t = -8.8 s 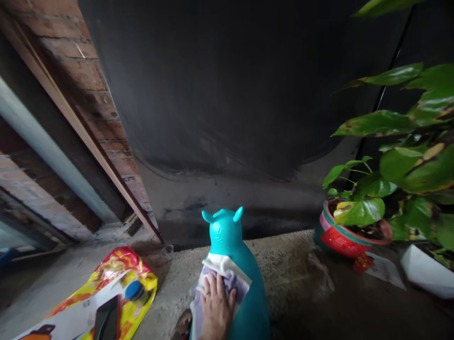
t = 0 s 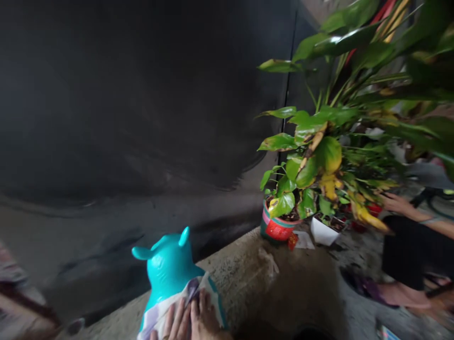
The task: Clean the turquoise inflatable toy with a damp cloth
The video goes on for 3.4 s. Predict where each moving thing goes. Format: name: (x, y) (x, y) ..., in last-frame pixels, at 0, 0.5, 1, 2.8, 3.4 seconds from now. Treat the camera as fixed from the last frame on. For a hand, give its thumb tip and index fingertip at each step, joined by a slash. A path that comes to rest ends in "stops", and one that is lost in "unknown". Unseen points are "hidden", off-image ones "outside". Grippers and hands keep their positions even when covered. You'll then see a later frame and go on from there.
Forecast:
white and purple cloth: (181, 307) (207, 295) (244, 277) hidden outside

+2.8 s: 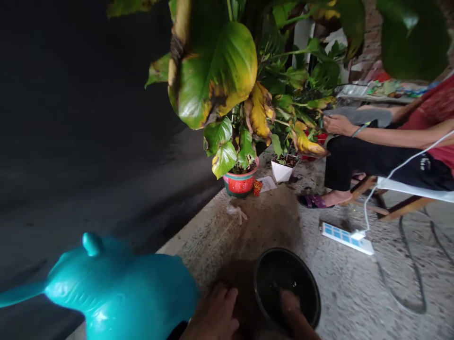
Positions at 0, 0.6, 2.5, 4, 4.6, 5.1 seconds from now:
white and purple cloth: hidden (288, 282) (294, 295) hidden (274, 253) (156, 302)
left hand: (232, 326)/(237, 294) (262, 292)/(256, 278) (304, 289)/(307, 301) unknown

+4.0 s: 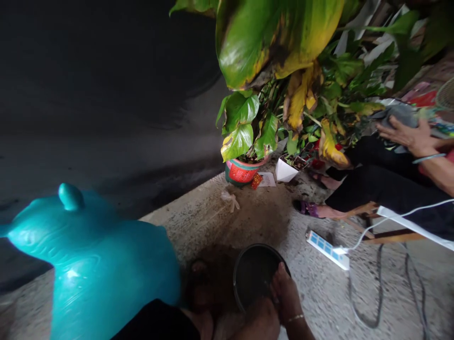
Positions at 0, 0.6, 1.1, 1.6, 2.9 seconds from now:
white and purple cloth: hidden (267, 253) (138, 291) outside outside
right hand: (280, 260)/(280, 285) (280, 254)/(272, 245) (132, 268)/(143, 259) (132, 312)/(132, 302) outside

